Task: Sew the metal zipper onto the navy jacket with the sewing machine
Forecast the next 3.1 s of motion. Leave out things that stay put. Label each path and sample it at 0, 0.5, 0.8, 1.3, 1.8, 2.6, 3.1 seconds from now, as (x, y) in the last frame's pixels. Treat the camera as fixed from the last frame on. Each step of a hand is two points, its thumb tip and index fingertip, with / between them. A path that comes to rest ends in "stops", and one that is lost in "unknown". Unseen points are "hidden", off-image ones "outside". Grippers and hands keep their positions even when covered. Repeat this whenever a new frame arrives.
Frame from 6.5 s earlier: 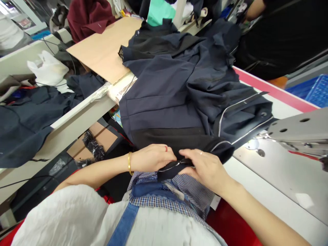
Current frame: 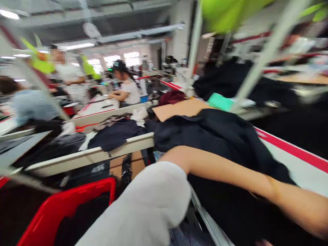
navy jacket: hidden (225, 155) (230, 152) (238, 153) (256, 159) (243, 158) (250, 161)

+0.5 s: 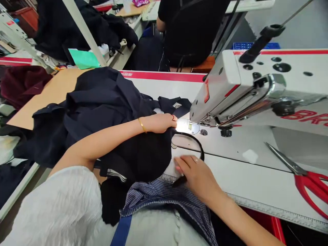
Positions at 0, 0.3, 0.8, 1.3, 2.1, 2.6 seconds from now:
navy jacket: (110, 120) (111, 114) (114, 111) (117, 109) (113, 116) (112, 117)
metal zipper with black tape: (200, 150) (189, 154) (172, 160) (154, 165) hidden hidden
left hand: (166, 125)/(174, 130) (163, 118)/(174, 120) (160, 134)/(160, 134) (154, 142)/(156, 138) (141, 140)/(142, 136) (134, 142)/(132, 144)

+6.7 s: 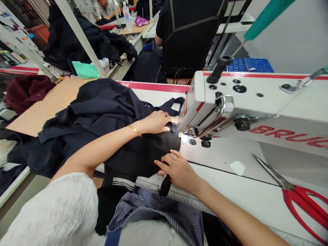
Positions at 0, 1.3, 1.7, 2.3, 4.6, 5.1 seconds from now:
navy jacket: (108, 120) (125, 134) (114, 130) (120, 144) (122, 129) (118, 132)
metal zipper with black tape: (165, 184) hidden (176, 178) (174, 180) (180, 165) (187, 194)
left hand: (168, 128)/(171, 122) (171, 158)/(175, 143) (165, 159)/(168, 143) (168, 140)/(169, 139) unknown

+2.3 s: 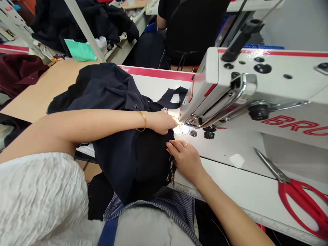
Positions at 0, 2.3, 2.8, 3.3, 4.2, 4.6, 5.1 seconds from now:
navy jacket: (118, 133) (120, 117) (116, 121) stops
metal zipper with black tape: (172, 169) (178, 156) (184, 184) outside (173, 242) outside (169, 223)
right hand: (170, 148)/(167, 145) (178, 140)/(177, 137) (184, 169)/(176, 160) outside outside (160, 222)/(153, 190) (163, 200)/(154, 197)

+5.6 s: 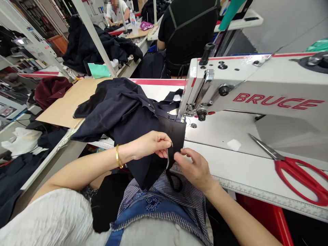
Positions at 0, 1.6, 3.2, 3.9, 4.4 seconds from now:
metal zipper with black tape: (171, 171) (184, 146) stops
left hand: (174, 144)/(170, 147) (179, 124)/(179, 125) (180, 112)/(179, 116) (180, 126)/(179, 126) (180, 126)/(181, 125)
right hand: (180, 160)/(170, 155) (189, 129)/(183, 133) (189, 129)/(182, 129) stops

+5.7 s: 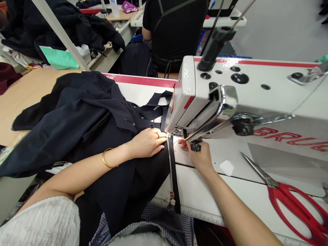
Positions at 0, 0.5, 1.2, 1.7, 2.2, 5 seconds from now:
navy jacket: (92, 130) (93, 129) (90, 138) (89, 147) (86, 155) hidden
metal zipper with black tape: (173, 171) (172, 174) (177, 179) (157, 201) (161, 184) hidden
left hand: (164, 147)/(163, 142) (163, 148)/(168, 143) (140, 169)/(145, 157) (142, 195)/(139, 175) (158, 215)/(158, 190) unknown
right hand: (186, 137)/(181, 143) (178, 143)/(176, 147) (167, 169)/(169, 170) (126, 240)/outside (123, 244)/(117, 234) unknown

